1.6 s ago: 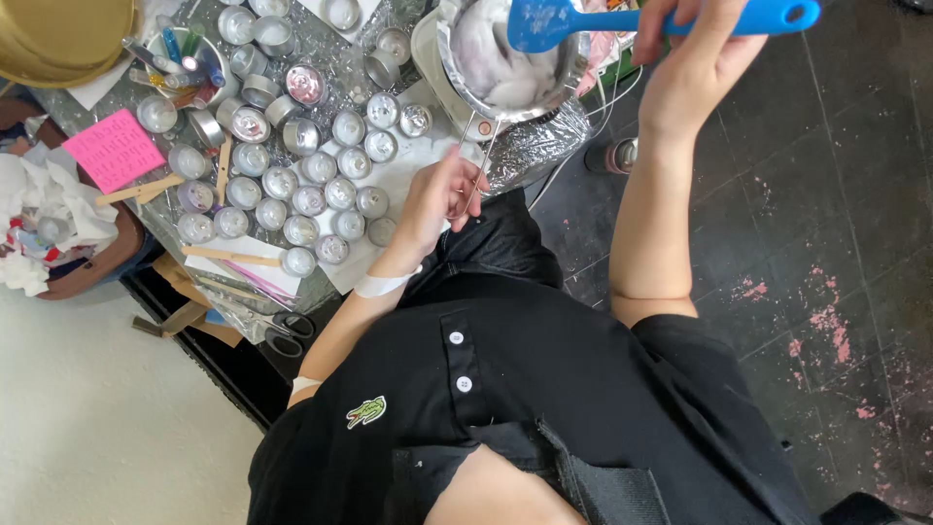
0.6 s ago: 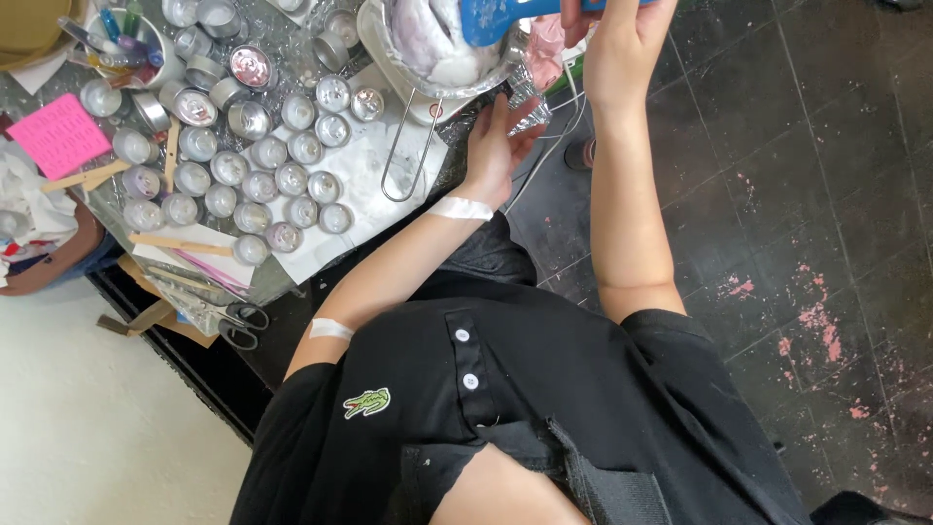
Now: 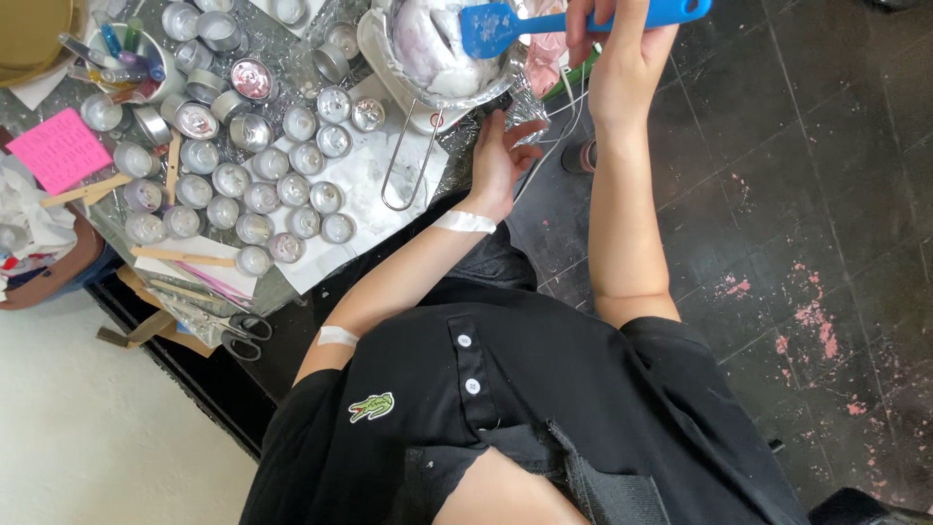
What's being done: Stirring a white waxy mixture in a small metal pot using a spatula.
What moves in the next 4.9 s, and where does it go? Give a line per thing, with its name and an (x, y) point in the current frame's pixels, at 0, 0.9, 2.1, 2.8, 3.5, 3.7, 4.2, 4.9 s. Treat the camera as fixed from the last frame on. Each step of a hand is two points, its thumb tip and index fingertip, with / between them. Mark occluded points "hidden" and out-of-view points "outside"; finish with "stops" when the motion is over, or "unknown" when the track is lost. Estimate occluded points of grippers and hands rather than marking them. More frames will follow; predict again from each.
blue silicone spatula: (576, 20) (640, 22) (500, 86) (568, 47) outside (579, 11) (575, 15) (578, 20)
small metal pot with wire handle: (455, 41) (455, 41) (474, 44) (472, 40) (475, 44) (476, 41) stops
white wax lump: (445, 47) (500, 33) (469, 44) (465, 43) (463, 53) (461, 52) (461, 45) (467, 43)
left hand: (499, 113)/(512, 108) (436, 190)/(468, 196) (434, 144)/(461, 190) (430, 136)/(458, 184) (433, 140)/(455, 185) (434, 137)/(452, 185) (435, 135)/(457, 181) (441, 132)/(462, 180)
right hand: outside/(610, 16) outside (498, 88)/(510, 107) (612, 28)/(613, 27) outside outside outside outside

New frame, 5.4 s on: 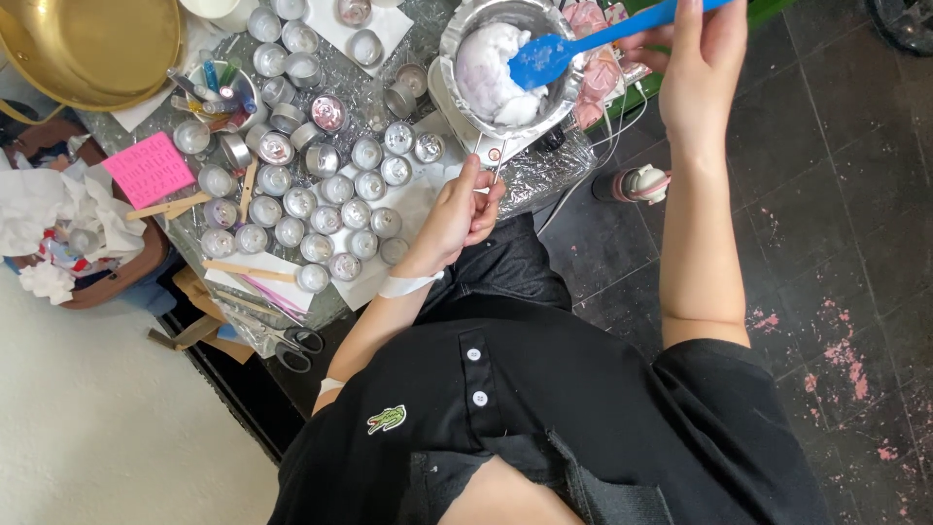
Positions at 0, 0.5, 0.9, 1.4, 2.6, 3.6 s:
blue silicone spatula: (609, 34) (606, 35) (609, 46) (609, 48) (623, 49) (550, 136)
right hand: outside (662, 7)/(656, 1) (665, 16)/(655, 16) (665, 21)/(656, 21) (656, 32)/(659, 32) (535, 170)/(546, 157)

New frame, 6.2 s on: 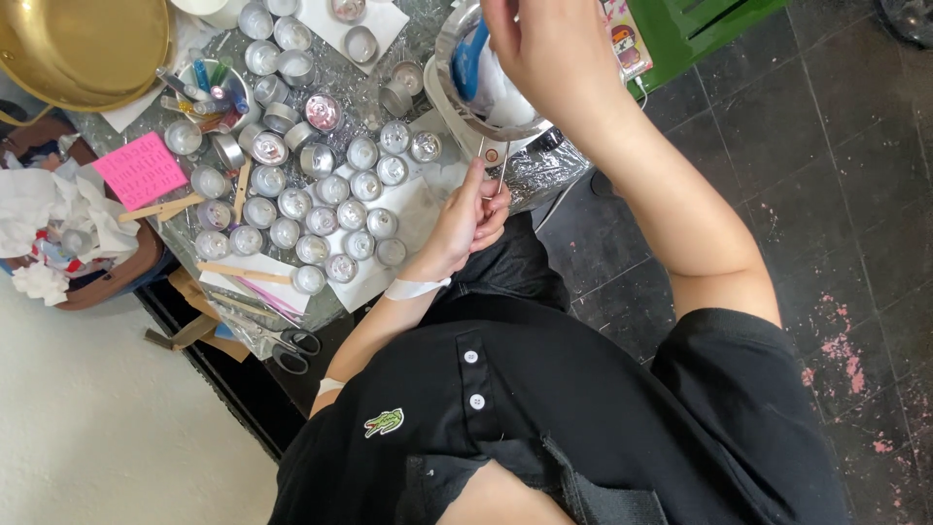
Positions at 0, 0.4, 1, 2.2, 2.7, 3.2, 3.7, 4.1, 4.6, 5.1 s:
blue silicone spatula: hidden (475, 53) (521, 132) (644, 87) (582, 117) (527, 158) (532, 141) (590, 98) (583, 39) (605, 42)
small metal pot with wire handle: (503, 69) (502, 68) (511, 64) (516, 70) stops
white wax lump: hidden (505, 92) (510, 56) (515, 65) (521, 68) (518, 63) (519, 65) (528, 69) (519, 75) (509, 78)
left hand: (474, 157)/(488, 208) (474, 158)/(488, 208) (473, 156)/(486, 208) (474, 161)/(488, 213) (476, 165)/(491, 218) (475, 167)/(514, 218) (476, 163)/(492, 214) stops

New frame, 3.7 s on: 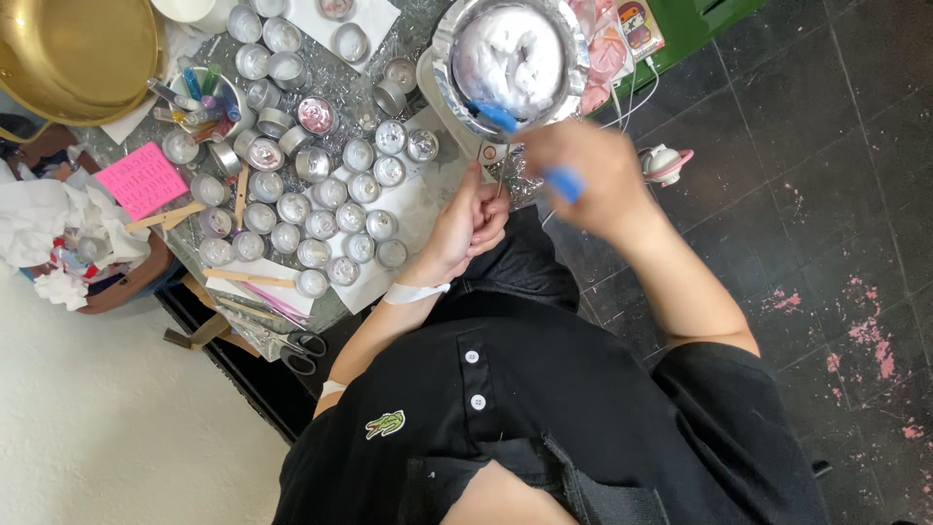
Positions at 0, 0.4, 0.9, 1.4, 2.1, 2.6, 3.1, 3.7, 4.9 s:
blue silicone spatula: (520, 139) (576, 92) (569, 32) (595, 32) (610, 45) (608, 40) (602, 34) (610, 24) (609, 27)
white wax lump: (509, 60) (511, 66) (505, 71) (498, 74) (499, 69) (499, 66) (516, 58) (542, 44) (549, 40)
right hand: (543, 164)/(534, 161) (611, 94)/(612, 81) (582, 7)/(577, 12) (638, 5)/(630, 5) (672, 20)/(652, 24) (671, 10)/(652, 12) outside/(650, 3) outside/(644, 5) (637, 4)/(625, 12)

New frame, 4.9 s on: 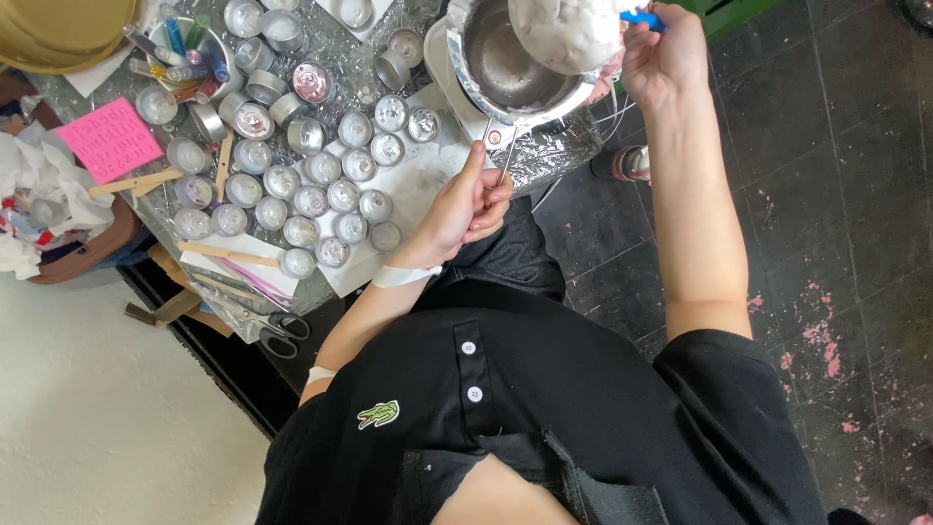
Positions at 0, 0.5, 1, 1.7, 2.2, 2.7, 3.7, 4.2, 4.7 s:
blue silicone spatula: (627, 17) (630, 18) (631, 19) (639, 20) (631, 17) (625, 16) (618, 78) (581, 54) (551, 35)
white wax lump: (564, 25) (567, 25) (567, 26) (555, 39) (526, 46) (511, 49) (502, 61) (515, 64) (525, 66)
left hand: (474, 142)/(489, 199) (475, 143)/(488, 200) (476, 141)/(488, 200) (482, 144)/(494, 202) (481, 145)/(494, 202) (475, 142)/(489, 199) (468, 147)/(508, 181) (481, 151)/(497, 194) (487, 148)/(498, 197)
right hand: outside/(645, 4) outside/(643, 5) outside/(646, 7) outside outside outside (716, 108)/(681, 73) unknown

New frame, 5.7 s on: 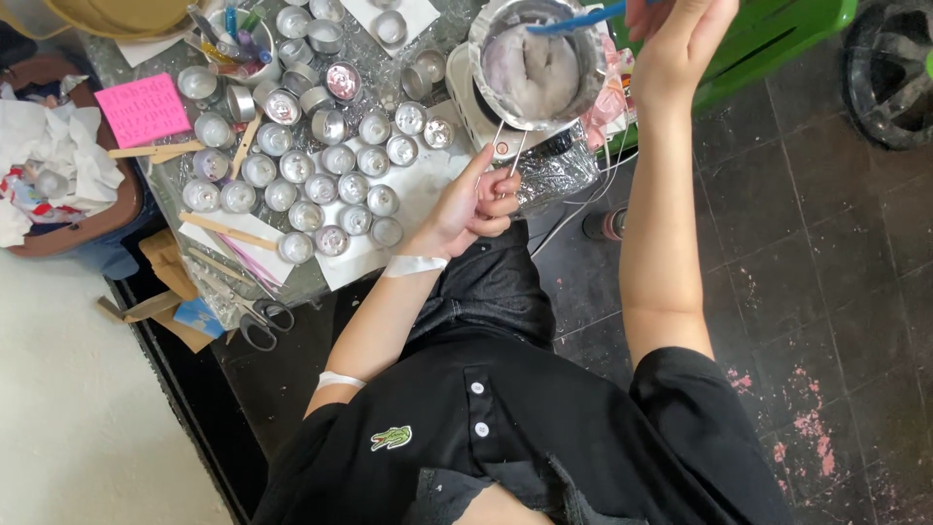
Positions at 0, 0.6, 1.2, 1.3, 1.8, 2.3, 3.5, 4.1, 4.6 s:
blue silicone spatula: (598, 16) (569, 13) (616, 4) (668, 20) (654, 50) (636, 104) (652, 78) (656, 40) (573, 36)
right hand: outside outside outside outside (807, 3)/(747, 11) (677, 119)/(661, 101) (764, 96)/(724, 91) (738, 29)/(704, 34) (658, 0)/(631, 19)

